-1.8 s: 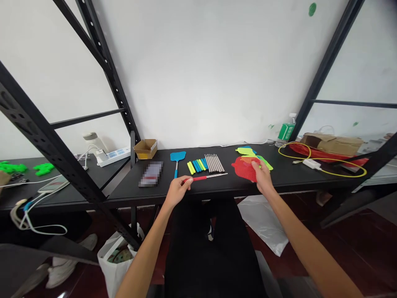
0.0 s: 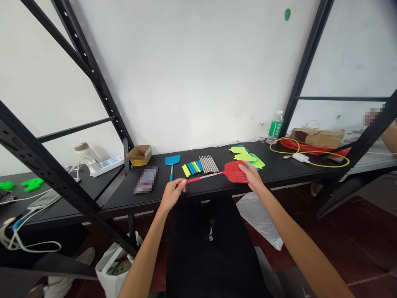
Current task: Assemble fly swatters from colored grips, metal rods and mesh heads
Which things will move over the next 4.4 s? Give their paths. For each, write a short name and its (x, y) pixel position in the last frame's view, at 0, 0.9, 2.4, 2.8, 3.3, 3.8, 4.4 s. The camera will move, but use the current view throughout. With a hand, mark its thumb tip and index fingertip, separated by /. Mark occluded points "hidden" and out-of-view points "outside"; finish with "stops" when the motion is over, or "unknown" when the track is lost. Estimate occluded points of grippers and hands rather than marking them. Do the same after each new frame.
red mesh swatter head: (236, 172) (236, 173) (235, 174) (235, 175) (233, 172) (233, 170) (228, 168)

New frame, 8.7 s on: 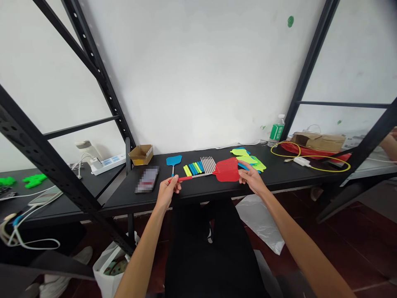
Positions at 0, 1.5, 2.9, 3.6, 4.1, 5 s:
right hand: (239, 172)/(237, 162) (238, 171)/(237, 170) (238, 173)/(234, 165) (238, 173)/(236, 172) (239, 171)/(236, 162) (238, 174)/(234, 169)

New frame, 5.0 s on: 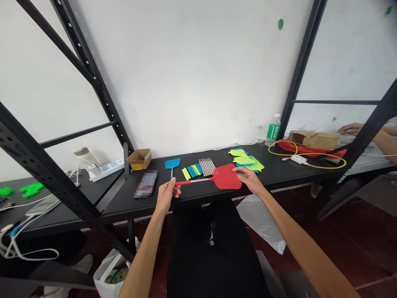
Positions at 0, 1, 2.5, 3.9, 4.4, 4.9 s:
red mesh swatter head: (226, 177) (227, 178) (226, 173) (226, 175) (227, 174) (219, 164)
left hand: (176, 179)/(180, 187) (178, 182)/(178, 191) (179, 182)/(181, 185) (183, 187)/(182, 186) (185, 187)/(185, 186) (174, 180)/(178, 179)
right hand: (236, 175)/(232, 170) (236, 176)/(232, 174) (239, 170)/(232, 164) (235, 174)/(242, 182) (237, 169)/(239, 179) (239, 168)/(232, 169)

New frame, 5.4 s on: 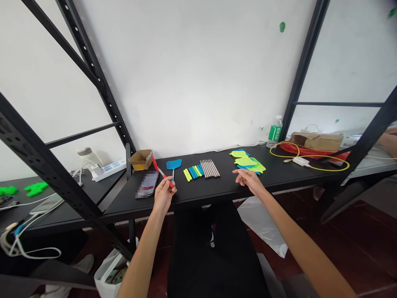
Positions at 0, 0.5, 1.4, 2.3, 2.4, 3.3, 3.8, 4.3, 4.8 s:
metal rod with red grip: (165, 176) (170, 175) (173, 175) (177, 175) stops
red mesh swatter head: (154, 163) (168, 164) (177, 163) stops
left hand: (171, 180)/(172, 178) (173, 180)/(174, 177) (173, 180)/(172, 176) (180, 181)/(179, 181) (180, 182)/(179, 182) (187, 188)/(189, 187) (189, 191)/(192, 190) stops
right hand: (239, 170)/(233, 172) (239, 170)/(233, 173) (239, 171)/(233, 173) (238, 171)/(233, 174) (238, 171)/(233, 174) (237, 172)/(232, 174) (229, 176)/(227, 178) (218, 173)/(220, 176) (225, 162)/(225, 168)

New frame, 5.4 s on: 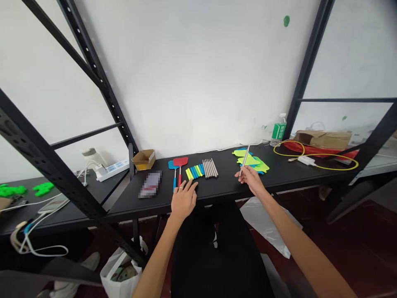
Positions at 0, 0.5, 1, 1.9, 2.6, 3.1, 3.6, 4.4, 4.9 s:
silver metal rod: (244, 161) (241, 164) (248, 168) (237, 172) (228, 177) (225, 177) (220, 176) (223, 177) (224, 180)
neon yellow grip: (192, 183) (199, 178) (201, 183) (203, 185) (204, 186) (204, 186) (200, 183) (203, 184) (204, 189)
left hand: (194, 191)/(198, 183) (194, 191)/(197, 181) (194, 191)/(197, 192) stops
right hand: (240, 166)/(242, 170) (239, 168)/(240, 172) (238, 173)/(237, 172) (238, 168)/(236, 171) (235, 171)/(236, 168) (234, 172)/(235, 168) (233, 176)/(230, 174) (236, 170)/(233, 172) (237, 169)/(234, 173)

